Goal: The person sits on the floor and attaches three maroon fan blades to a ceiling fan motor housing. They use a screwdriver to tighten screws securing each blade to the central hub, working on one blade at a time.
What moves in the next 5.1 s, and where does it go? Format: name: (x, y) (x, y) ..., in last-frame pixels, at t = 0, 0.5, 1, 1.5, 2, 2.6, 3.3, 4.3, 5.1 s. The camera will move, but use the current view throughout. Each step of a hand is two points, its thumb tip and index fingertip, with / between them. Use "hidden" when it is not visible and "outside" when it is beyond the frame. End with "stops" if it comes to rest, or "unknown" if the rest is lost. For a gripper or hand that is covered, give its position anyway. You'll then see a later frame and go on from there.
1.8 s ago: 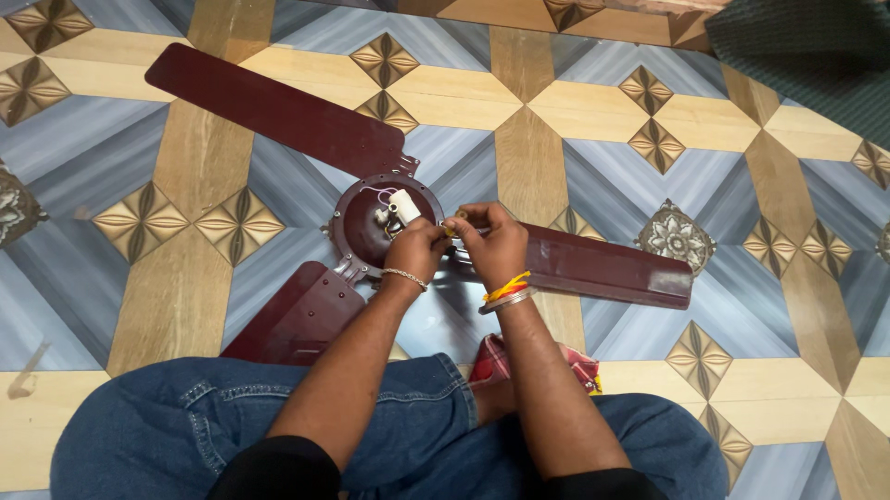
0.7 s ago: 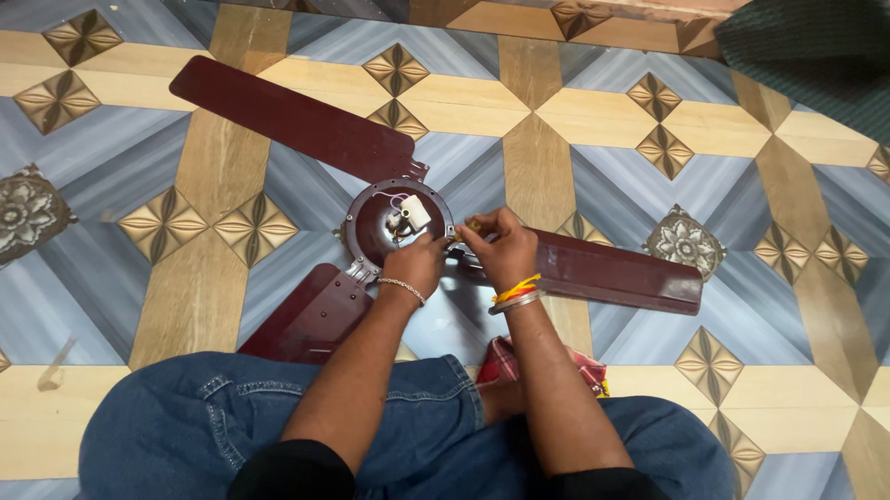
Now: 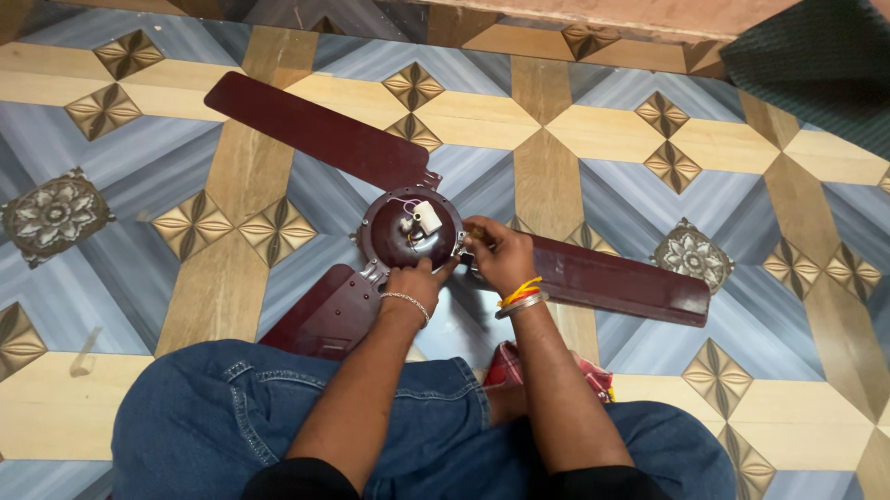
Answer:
yellow screwdriver: (471, 236) (471, 245) (494, 249) (507, 246) (510, 247) (509, 250) (514, 261) (564, 286) (543, 264)
left hand: (428, 280)/(458, 258) (429, 281)/(454, 258) (432, 281)/(453, 256) (498, 358)/(504, 349) (524, 381)/(539, 380) (522, 381)/(530, 374) (517, 384)/(520, 379) (453, 246)/(456, 237) (457, 251)/(461, 243)
right hand: (468, 239)/(467, 220) (473, 243)/(471, 229) (497, 221)/(507, 227) (509, 217)/(519, 222) (513, 216)/(523, 222) (513, 220)/(520, 228) (517, 230)/(526, 240) (546, 285)/(556, 288) (537, 287)/(556, 291)

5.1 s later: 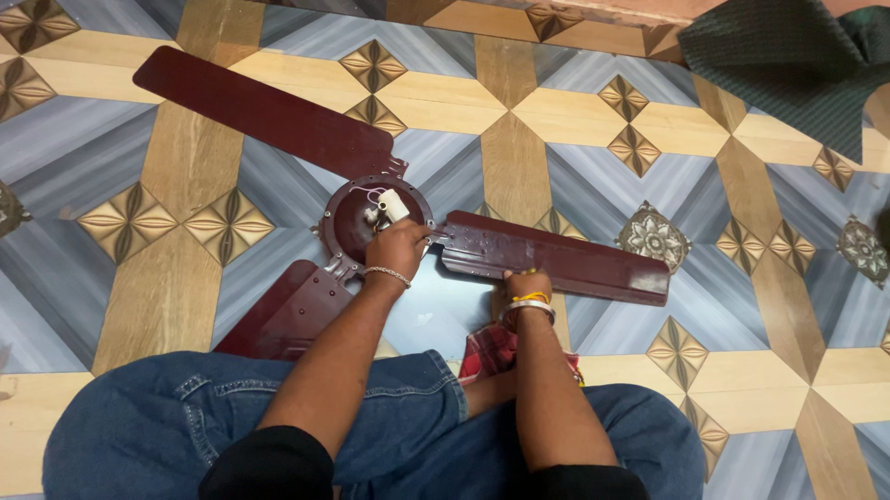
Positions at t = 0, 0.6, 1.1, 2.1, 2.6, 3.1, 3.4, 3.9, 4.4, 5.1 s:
yellow screwdriver: (512, 249) (493, 229) (453, 220) (446, 223) (439, 223) (444, 227) (441, 229) stops
right hand: (505, 272)/(523, 276) (491, 221)/(490, 211) (451, 221)/(461, 206) (434, 229)/(449, 210) (430, 230)/(438, 206) (428, 234)/(437, 213) (434, 239)/(437, 218) (437, 236)/(438, 211) (432, 242)/(433, 216) (432, 233)/(442, 216)

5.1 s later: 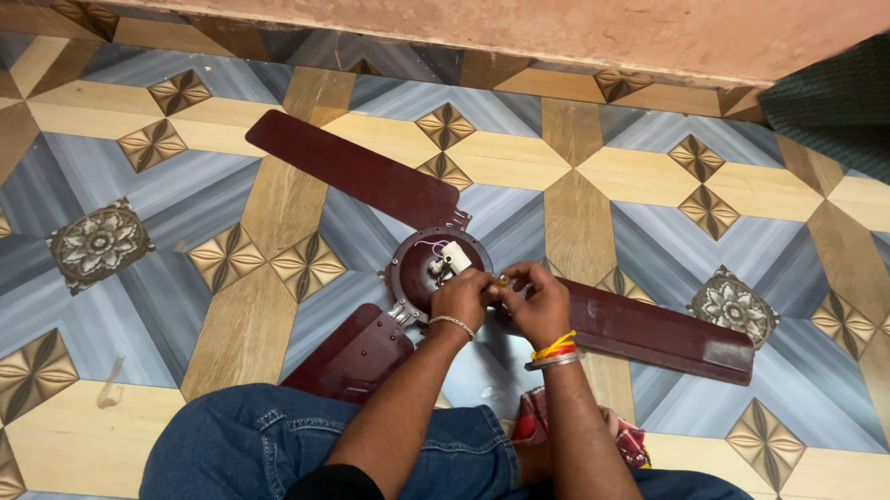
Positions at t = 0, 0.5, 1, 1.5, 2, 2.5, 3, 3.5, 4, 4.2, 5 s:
yellow screwdriver: (501, 282) (508, 285) (502, 282) (498, 281) (494, 279) (506, 275) (505, 276) (509, 276) (523, 280) (547, 266) (543, 299)
left hand: (490, 290)/(494, 285) (486, 290)/(492, 287) (486, 287)/(493, 286) (488, 286)/(491, 286) (487, 287)/(488, 286) (463, 280)/(458, 240) (442, 317)/(456, 239) (440, 315)/(454, 239) (443, 316)/(453, 241) (435, 304)/(424, 223) (428, 346)/(435, 343)
right hand: (496, 286)/(506, 270) (491, 285)/(507, 267) (486, 289)/(505, 270) (492, 292)/(502, 269) (493, 289)/(497, 268) (503, 281)/(507, 262) (497, 282)/(507, 265) (496, 275)/(514, 279) (509, 265)/(530, 282) (548, 251)/(569, 272) (540, 286)/(555, 299)

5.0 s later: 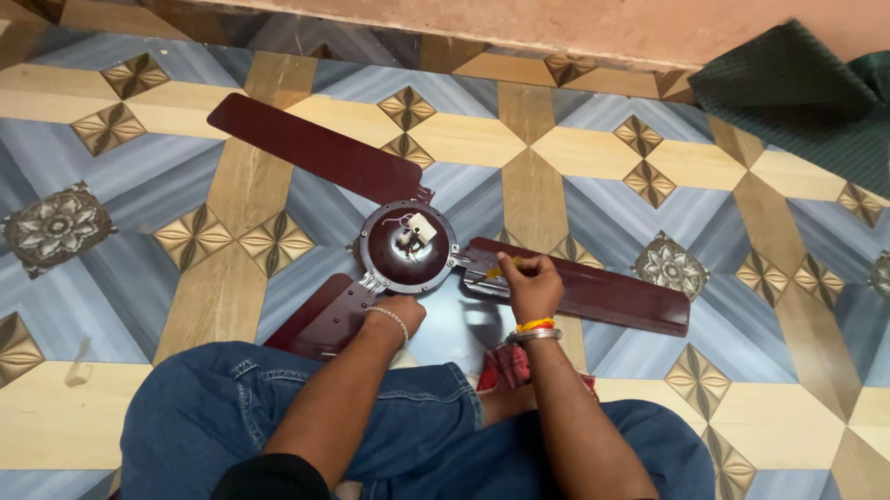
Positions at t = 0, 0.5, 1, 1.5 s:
yellow screwdriver: (506, 267) (495, 300) (503, 292) (503, 293)
left hand: (401, 320)/(408, 318) (412, 333)/(416, 331) stops
right hand: (503, 254)/(517, 266) (512, 278)/(508, 301) (531, 281)/(518, 288) (529, 283)/(520, 288)

